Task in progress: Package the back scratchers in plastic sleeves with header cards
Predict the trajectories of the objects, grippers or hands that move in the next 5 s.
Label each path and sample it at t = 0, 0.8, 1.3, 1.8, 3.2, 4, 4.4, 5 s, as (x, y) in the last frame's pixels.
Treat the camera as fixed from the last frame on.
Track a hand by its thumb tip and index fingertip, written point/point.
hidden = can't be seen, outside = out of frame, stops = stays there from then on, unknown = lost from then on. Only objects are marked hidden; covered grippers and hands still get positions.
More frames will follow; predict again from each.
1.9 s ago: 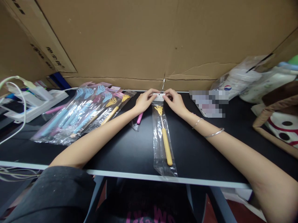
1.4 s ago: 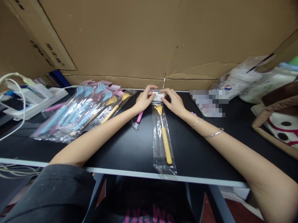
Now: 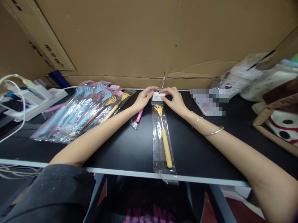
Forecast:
left hand: (155, 90)/(158, 89) (155, 92)/(157, 89) (153, 94)/(157, 89) (154, 94)/(157, 90) (154, 94)/(158, 92) (152, 96)/(160, 97) (156, 96)/(159, 94) (156, 94)/(158, 94)

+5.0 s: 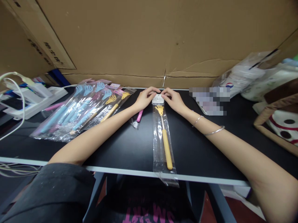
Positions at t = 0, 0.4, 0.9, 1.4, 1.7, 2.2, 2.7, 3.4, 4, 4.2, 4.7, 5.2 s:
yellow back scratcher in clear sleeve: (165, 136) (165, 135) (170, 128) (170, 129) (169, 131) (169, 131) (171, 131) (177, 138) (170, 132) (167, 131) (160, 131) (160, 130)
pink and white header card: (158, 99) (158, 98) (160, 94) (159, 94) (159, 95) (159, 94) (161, 94) (162, 100) (160, 97) stops
left hand: (157, 93)/(159, 93) (154, 91)/(158, 91) (156, 91)/(161, 92) (158, 90)/(159, 91) (156, 96)/(156, 95) (155, 97)/(156, 94) (156, 91)/(160, 92) (158, 99)/(161, 96) (155, 97)/(156, 95) (155, 96)/(154, 98) stops

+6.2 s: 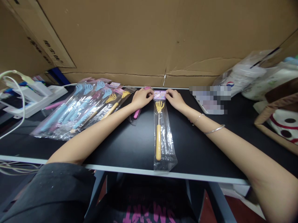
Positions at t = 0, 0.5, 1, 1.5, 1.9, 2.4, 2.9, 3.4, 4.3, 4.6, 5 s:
yellow back scratcher in clear sleeve: (161, 130) (161, 130) (161, 131) (160, 131) (160, 131) (161, 132) (161, 131) (160, 132) (162, 131) (157, 132) (111, 115)
pink and white header card: (160, 95) (160, 95) (159, 96) (159, 96) (159, 97) (159, 97) (158, 96) (158, 97) (160, 94) (160, 97) (124, 80)
left hand: (153, 95)/(154, 96) (153, 95)/(154, 96) (154, 94)/(153, 97) (153, 94)/(153, 96) (152, 94)/(152, 96) (153, 95)/(152, 96) (153, 95)/(152, 97) (153, 92)/(151, 93) (159, 127)/(164, 131) (156, 128)/(157, 131) (112, 108)/(120, 109)

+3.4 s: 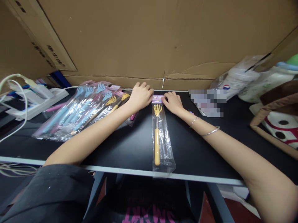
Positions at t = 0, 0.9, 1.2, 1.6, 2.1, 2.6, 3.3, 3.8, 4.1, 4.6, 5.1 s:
yellow back scratcher in clear sleeve: (159, 133) (160, 132) (155, 134) (112, 117) (83, 105) stops
pink and white header card: (157, 99) (159, 97) (158, 99) (124, 83) (93, 79) (93, 79) hidden hidden hidden hidden hidden
pink back scratcher in clear sleeve: (133, 116) (133, 116) (133, 116) (133, 116) (133, 116) (133, 116) (148, 112) (161, 127) (163, 129) stops
left hand: (152, 95)/(150, 95) (157, 129)/(163, 132) (155, 130)/(155, 132) (112, 111)/(120, 111) (82, 103)/(90, 102) (108, 100)/(112, 99) (151, 111)/(148, 104) (164, 128)/(159, 121) (158, 105)/(157, 103) (154, 98)/(154, 95) (155, 92)/(155, 96)
right hand: (162, 98)/(162, 102) (165, 94)/(165, 97) (167, 93)/(166, 96) (167, 94)/(164, 97) (165, 97)/(162, 99) (164, 97)/(161, 100) (165, 98)/(162, 99) (166, 98)/(163, 98) (165, 99)/(162, 98) (165, 98)/(161, 98) (164, 96)/(160, 96)

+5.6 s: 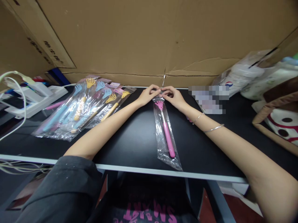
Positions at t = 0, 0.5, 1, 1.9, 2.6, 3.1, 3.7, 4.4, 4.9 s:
pink and white header card: hidden hidden hidden hidden hidden (191, 115) (191, 115) (173, 98) (169, 95)
right hand: (160, 95)/(161, 91) (161, 96)/(163, 94) (162, 95)/(162, 95) (160, 96)/(160, 97) (162, 92)/(162, 93) (172, 95)/(171, 95) (193, 121)/(187, 112) (172, 98)/(178, 96) (169, 97)/(168, 95)

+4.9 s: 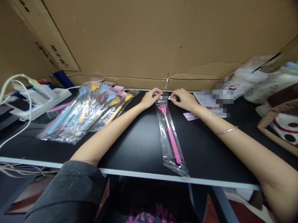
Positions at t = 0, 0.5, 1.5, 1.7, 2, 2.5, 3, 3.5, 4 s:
pink and white header card: (172, 98) (171, 99) (177, 99) (177, 100) (172, 101) (164, 90) stops
right hand: (172, 100)/(171, 98) (168, 103)/(167, 98) (177, 103)/(171, 95) (176, 102)/(170, 95) (170, 98)/(171, 94) (165, 89)/(171, 87) (168, 90)/(170, 88) (169, 90)/(170, 88) (165, 92)/(168, 88)

